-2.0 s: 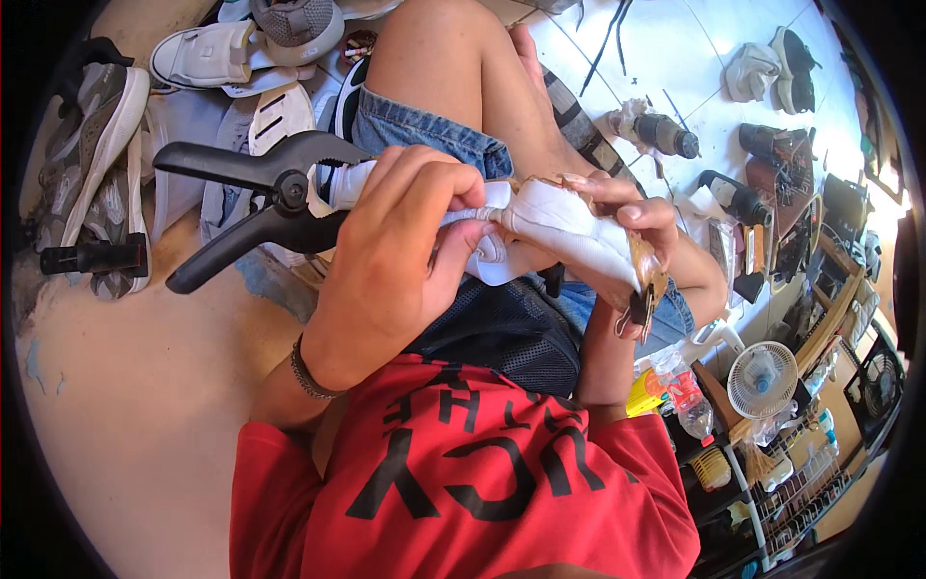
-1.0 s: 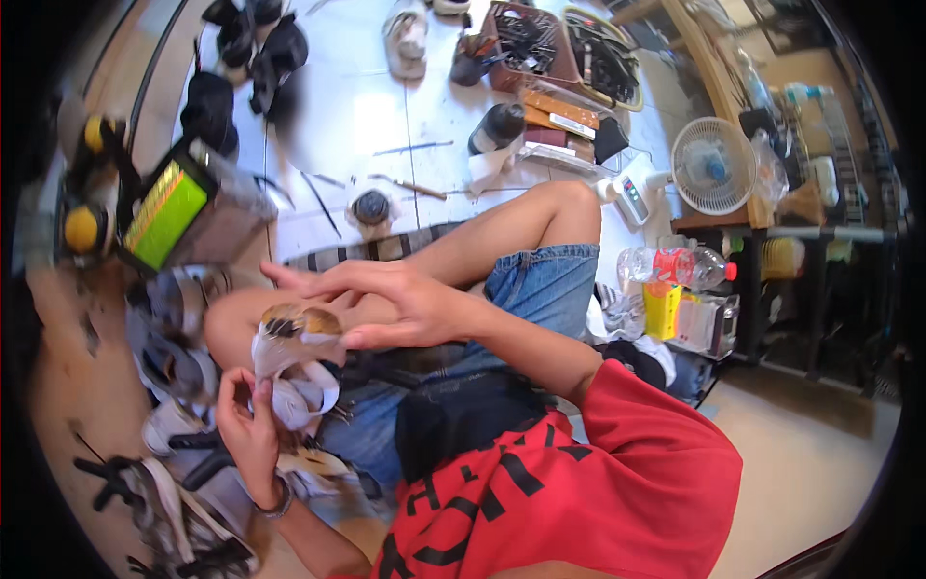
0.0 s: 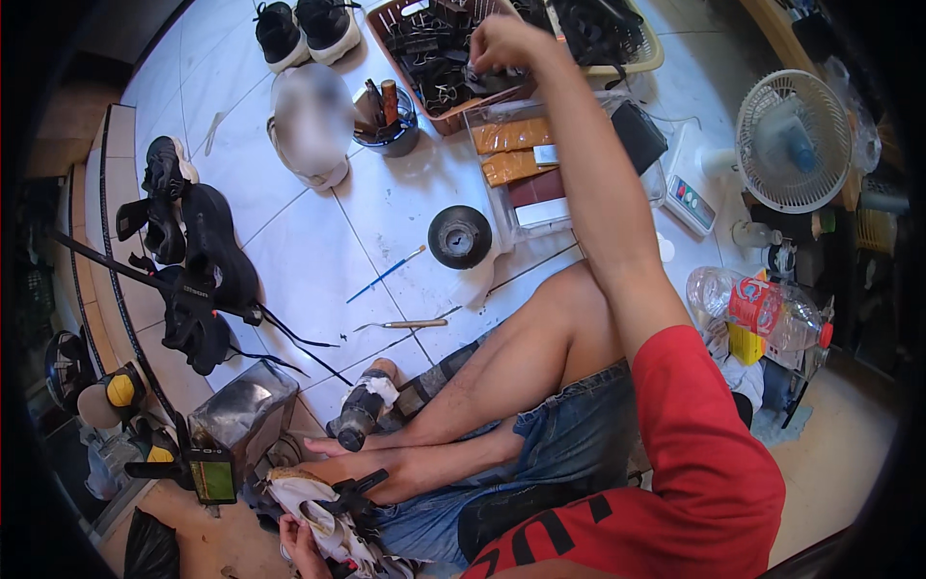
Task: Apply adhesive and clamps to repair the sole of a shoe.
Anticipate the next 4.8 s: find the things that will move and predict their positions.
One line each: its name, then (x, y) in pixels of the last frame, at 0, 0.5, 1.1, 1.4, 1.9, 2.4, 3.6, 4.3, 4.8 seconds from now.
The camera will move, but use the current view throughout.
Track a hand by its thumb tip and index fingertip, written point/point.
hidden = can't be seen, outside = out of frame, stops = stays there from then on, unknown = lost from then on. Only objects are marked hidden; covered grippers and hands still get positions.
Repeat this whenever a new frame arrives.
white sneaker with brown sole and clamps attached: (324, 521) (322, 523) (321, 521) (320, 520) (319, 521) (320, 520) (319, 524) (318, 524) (339, 509)
left hand: (304, 522)/(294, 512) (305, 520)/(297, 512) (304, 522)/(294, 515) (304, 523)/(294, 514) (304, 522)/(296, 516) (306, 522)/(294, 511) (302, 525)/(294, 517) (299, 521)/(290, 512) (323, 519)/(324, 516)
right hand: (475, 68)/(473, 60) (487, 48)/(500, 59) outside (475, 52)/(477, 40) (469, 44)/(480, 40) (509, 7)/(521, 14) (425, 55)/(433, 12) (421, 34)/(428, 12) (418, 20)/(433, 7)

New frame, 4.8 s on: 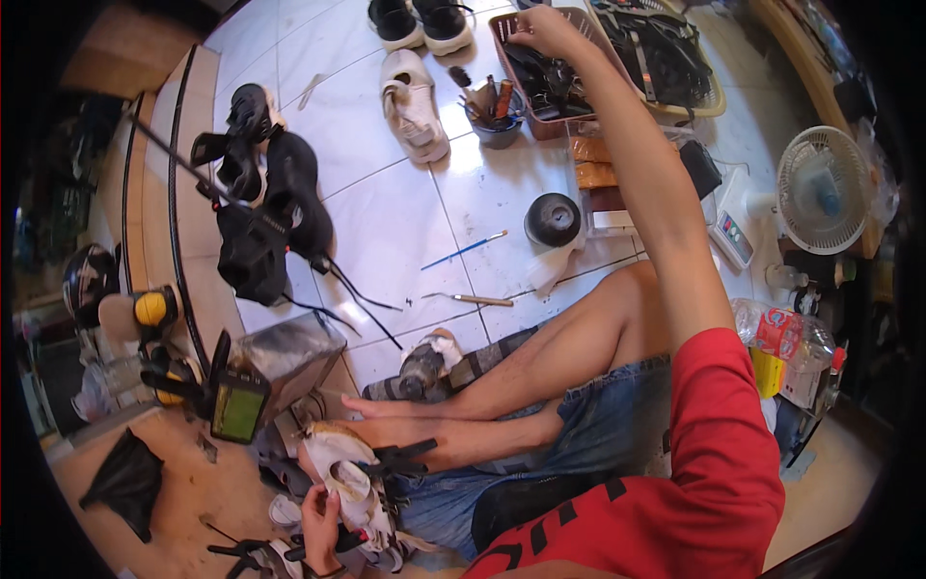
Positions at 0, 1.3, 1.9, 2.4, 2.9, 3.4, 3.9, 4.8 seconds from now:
white sneaker with brown sole and clamps attached: (352, 485) (412, 506) (395, 519) (400, 523) (425, 518) (427, 519) (380, 530) outside
large black binder clip: (515, 30) (438, 455) (373, 507) (384, 502) (374, 517) (379, 509) (385, 500) outside
left hand: (333, 492)/(333, 490) (397, 508)/(386, 497) (396, 521)/(383, 521) (390, 555)/(372, 540) (429, 543)/(395, 530) (430, 539)/(389, 527) (396, 578)/(364, 535) outside
right hand: (504, 39)/(517, 30) (447, 464)/(424, 426) (395, 518)/(359, 499) (398, 517)/(372, 490) (386, 528)/(370, 514) (387, 514)/(372, 501) (398, 504)/(372, 492) outside

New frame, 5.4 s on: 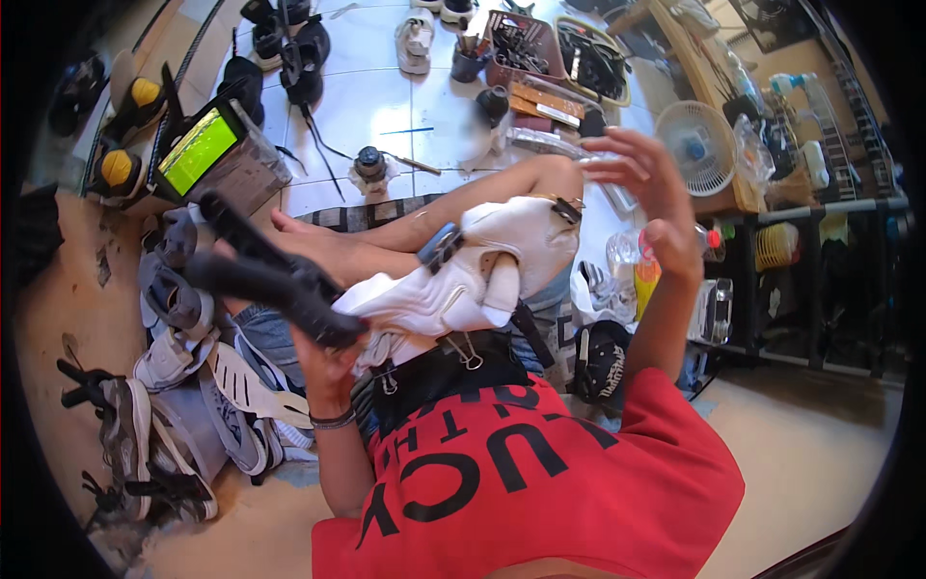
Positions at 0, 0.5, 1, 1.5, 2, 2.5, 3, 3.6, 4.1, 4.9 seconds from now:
white sneaker with brown sole and clamps attached: (456, 282) (444, 322) (439, 309) (420, 302) (420, 314) (419, 359) (426, 354) (478, 354) (513, 307) (539, 294)
large black binder clip: (440, 246) (394, 341) (407, 309) (370, 321) (377, 315) (424, 293) (499, 228) (596, 215) (579, 264) (603, 256)
left hand: (360, 339)/(311, 283) (247, 366)/(286, 335) (264, 394)/(304, 307) (230, 397)/(290, 336) (221, 348)/(293, 311) (247, 369)/(342, 346) (252, 355)/(353, 329) (307, 392)/(358, 342) (444, 279)/(430, 248) (541, 286)/(528, 265)
right hand: (655, 233)/(610, 126) (542, 324)/(526, 278) (521, 260)/(510, 181) (435, 250)/(464, 196) (449, 231)/(459, 181) (458, 292)/(432, 249) (509, 361)/(429, 258) (600, 251)/(583, 223) (563, 292)/(578, 269) (600, 256)/(597, 242)

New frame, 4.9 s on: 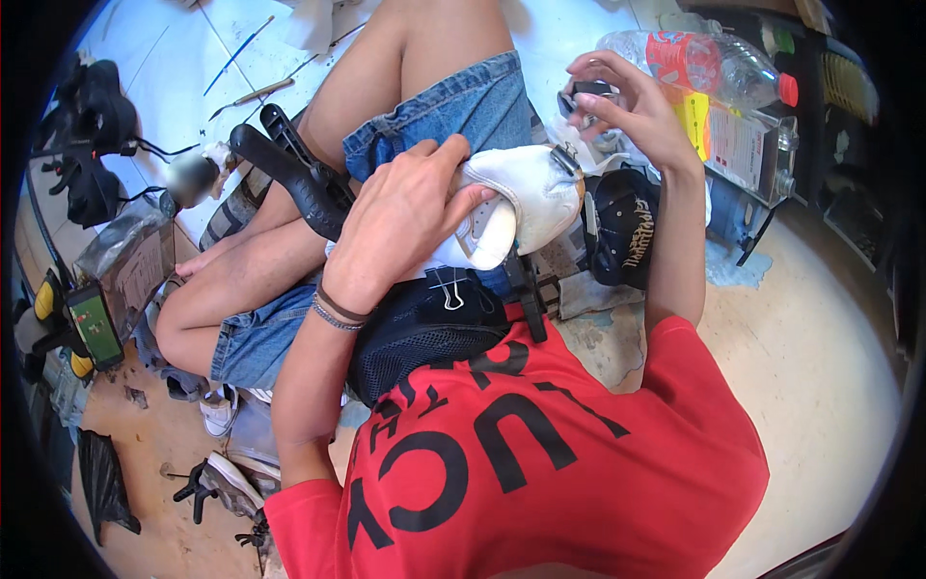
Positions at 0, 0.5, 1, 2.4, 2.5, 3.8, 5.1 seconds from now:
white sneaker with brown sole and clamps attached: (485, 210) (487, 212) (483, 206) (499, 200) (499, 200) (496, 207) (447, 255)
large black binder clip: (584, 98) (637, 81) (676, 71) (629, 82) (629, 82) (613, 93) (524, 248)
left hand: (482, 196)/(453, 164) (504, 215)/(476, 155) (507, 206)/(471, 167) (509, 176)/(501, 144) (508, 174)/(497, 143) (501, 176)/(481, 156) (506, 236)/(481, 222)
right hand: (579, 102)/(570, 73) (638, 75)/(629, 41) (709, 51)/(675, 39) (638, 101)/(644, 42) (637, 101)/(643, 42) (622, 120)/(629, 52) (536, 280)/(552, 251)

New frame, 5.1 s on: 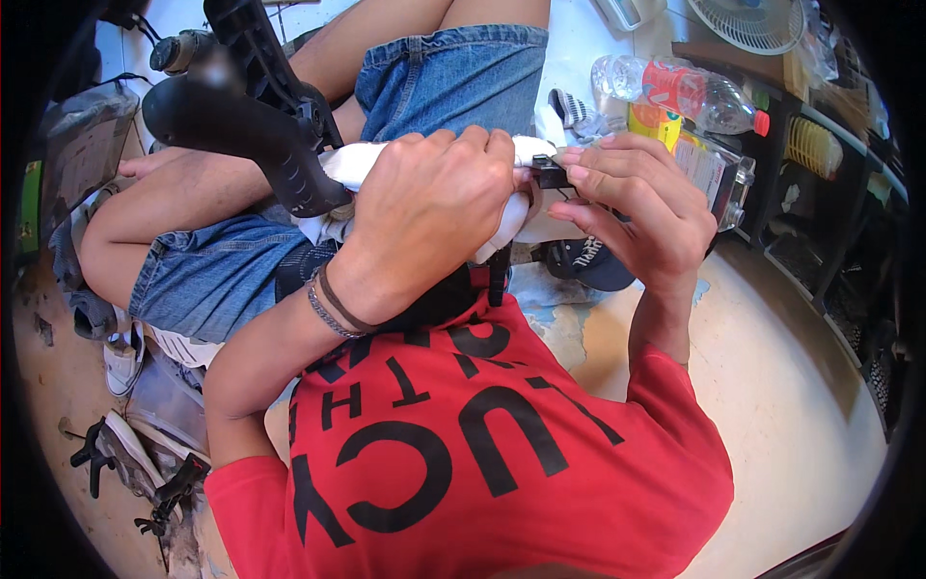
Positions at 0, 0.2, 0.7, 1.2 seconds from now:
white sneaker with brown sole and clamps attached: (449, 181) (445, 183) (445, 182) (437, 197)
large black binder clip: (550, 172) (543, 168) (533, 155) (555, 208)
left hand: (517, 173)/(492, 156) (511, 177)/(496, 144) (492, 176)/(473, 171) (500, 217)/(506, 155)
right hand: (552, 209)/(580, 177) (544, 202)/(572, 176) (532, 179)/(554, 155) (540, 251)/(564, 197)

